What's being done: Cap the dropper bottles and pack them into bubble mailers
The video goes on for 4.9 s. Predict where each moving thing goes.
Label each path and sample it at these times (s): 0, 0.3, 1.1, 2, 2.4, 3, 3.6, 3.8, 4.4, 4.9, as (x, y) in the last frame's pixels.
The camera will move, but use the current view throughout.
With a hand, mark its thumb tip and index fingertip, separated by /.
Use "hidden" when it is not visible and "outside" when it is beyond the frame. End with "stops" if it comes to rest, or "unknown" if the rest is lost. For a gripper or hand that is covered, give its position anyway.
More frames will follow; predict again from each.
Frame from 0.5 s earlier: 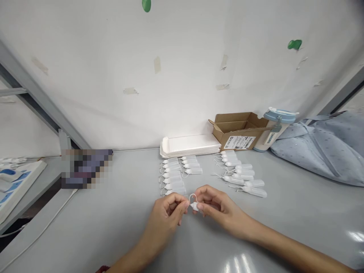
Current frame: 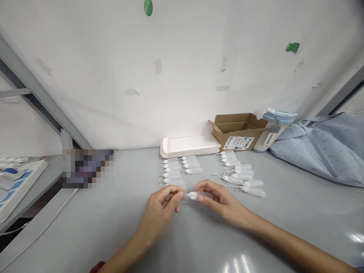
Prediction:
translucent dropper bottle with white cap: (199, 196) (199, 176) (195, 177) stops
translucent dropper bottle with white cap: (243, 168) (243, 168) (243, 168) (248, 166) (212, 172) (196, 189) (194, 191) (194, 191) (192, 195) (193, 191)
left hand: (182, 191)/(184, 196) (165, 180)/(168, 182) (167, 181)/(169, 182) (169, 182)/(171, 184) (177, 189)/(179, 190) (180, 189)/(181, 205) (181, 187)/(178, 203) (181, 187)/(178, 203) (180, 190)/(178, 207) (179, 185)/(181, 199)
right hand: (199, 195)/(195, 192) (198, 179)/(196, 176) (206, 172)/(205, 171) (248, 167)/(244, 168) (219, 169)/(214, 172) (203, 185)/(199, 187) (202, 188)/(197, 190) (202, 188)/(197, 190) (200, 195)/(191, 194) (201, 191)/(193, 190)

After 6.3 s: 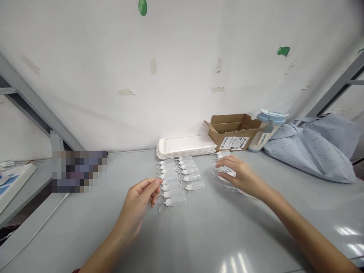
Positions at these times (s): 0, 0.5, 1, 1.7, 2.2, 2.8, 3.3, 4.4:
translucent dropper bottle with white cap: (229, 180) (229, 181) (209, 190) (199, 204) (199, 204) (200, 208) (199, 200) (199, 190)
left hand: (159, 179)/(162, 186) (162, 180)/(165, 186) (173, 187)/(175, 194) (183, 198)/(185, 208) (183, 199)/(184, 210) (186, 207)/(187, 217) (182, 201)/(181, 211) (170, 189)/(173, 191)
right hand: (218, 174)/(216, 171) (226, 181)/(223, 180) (205, 190)/(200, 192) (194, 205)/(185, 202) (195, 206)/(186, 204) (195, 212)/(186, 210) (198, 209)/(193, 199) (198, 192)/(194, 189)

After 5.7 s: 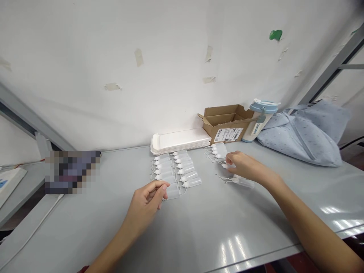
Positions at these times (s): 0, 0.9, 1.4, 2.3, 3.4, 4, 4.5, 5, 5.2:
translucent dropper bottle with white cap: (232, 168) (196, 192) (194, 195) (195, 204) (193, 174) (189, 177) stops
translucent dropper bottle with white cap: (242, 176) (242, 176) (242, 176) (242, 176) (242, 176) (242, 176) (242, 176) (236, 171) (223, 166)
left hand: (167, 184)/(169, 189) (175, 193)/(178, 199) (177, 197)/(182, 205) (183, 207)/(186, 220) (168, 186)/(170, 182) (166, 185)/(169, 181) (168, 186)/(170, 187) stops
right hand: (231, 168)/(230, 167) (195, 193)/(190, 195) (193, 195)/(187, 197) (195, 207)/(187, 207) (194, 178)/(192, 174) (209, 162)/(207, 162) (243, 172)/(236, 170) (232, 173)/(231, 172) (221, 170)/(218, 168)

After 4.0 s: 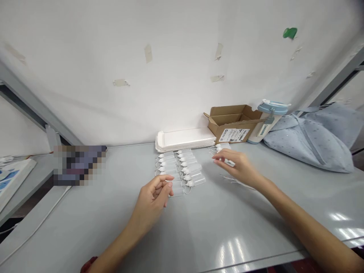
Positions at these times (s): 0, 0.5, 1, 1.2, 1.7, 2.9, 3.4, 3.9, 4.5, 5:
translucent dropper bottle with white cap: (250, 177) (250, 177) (243, 171) (231, 165) (207, 196) (205, 199) (205, 201) (204, 201) (203, 207) (200, 202)
left hand: (172, 182)/(174, 179) (173, 183)/(175, 184) (173, 182)/(175, 183) (173, 183)/(175, 185) (181, 192)/(183, 190) (183, 192)/(186, 202) (184, 192)/(186, 203) (185, 195)/(187, 205) (188, 205)/(189, 215) (183, 198)/(185, 204)
right hand: (215, 161)/(212, 161) (249, 174)/(241, 171) (238, 174)/(236, 172) (227, 170)/(223, 167) (202, 193)/(198, 193) (200, 197)/(194, 200) (199, 196)/(194, 200) (198, 197)/(193, 200) (196, 205)/(193, 210) (196, 198)/(191, 202)

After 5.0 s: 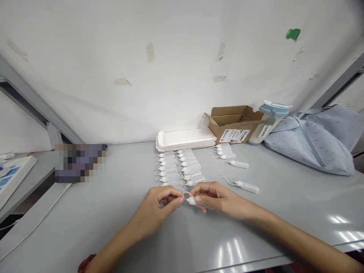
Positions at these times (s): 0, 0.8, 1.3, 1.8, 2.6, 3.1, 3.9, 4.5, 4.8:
translucent dropper bottle with white cap: (199, 202) (191, 164) stops
translucent dropper bottle with white cap: (247, 187) hidden hidden (256, 192) (202, 200) (204, 197) (200, 202) (199, 203) (198, 195)
left hand: (182, 198)/(185, 204) (168, 180)/(171, 184) (171, 182)/(174, 188) (174, 183)/(173, 189) (185, 199)/(188, 204) (185, 197)/(184, 203) (186, 196)/(187, 205) (190, 201)/(189, 211) (182, 193)/(183, 198)
right hand: (195, 198)/(190, 201) (191, 163)/(187, 161) (207, 163)/(202, 161) (245, 196)/(241, 186) (194, 197)/(190, 203) (196, 191)/(192, 196) (193, 199)/(188, 202) (191, 203)/(193, 205) (192, 201)/(188, 196)

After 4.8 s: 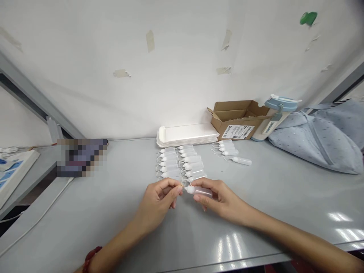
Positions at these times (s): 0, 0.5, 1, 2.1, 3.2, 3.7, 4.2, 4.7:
translucent dropper bottle with white cap: (200, 192) (199, 193) (200, 190) (193, 152) stops
translucent dropper bottle with white cap: (242, 161) (242, 161) (242, 161) (242, 161) (227, 165) (206, 188) (205, 191) (204, 192)
left hand: (183, 189)/(184, 194) (184, 190)/(183, 198) (185, 190)/(184, 195) (175, 178)/(176, 176) (174, 179)/(175, 180) (178, 180)/(181, 183) (181, 185)/(182, 194) (184, 188)/(186, 196)
right hand: (193, 197)/(189, 192) (194, 198)/(189, 194) (195, 197)/(191, 193) (195, 152)/(188, 153) (224, 169)/(225, 169) (204, 194)/(202, 191) (201, 198)/(200, 193) (201, 199)/(199, 194)

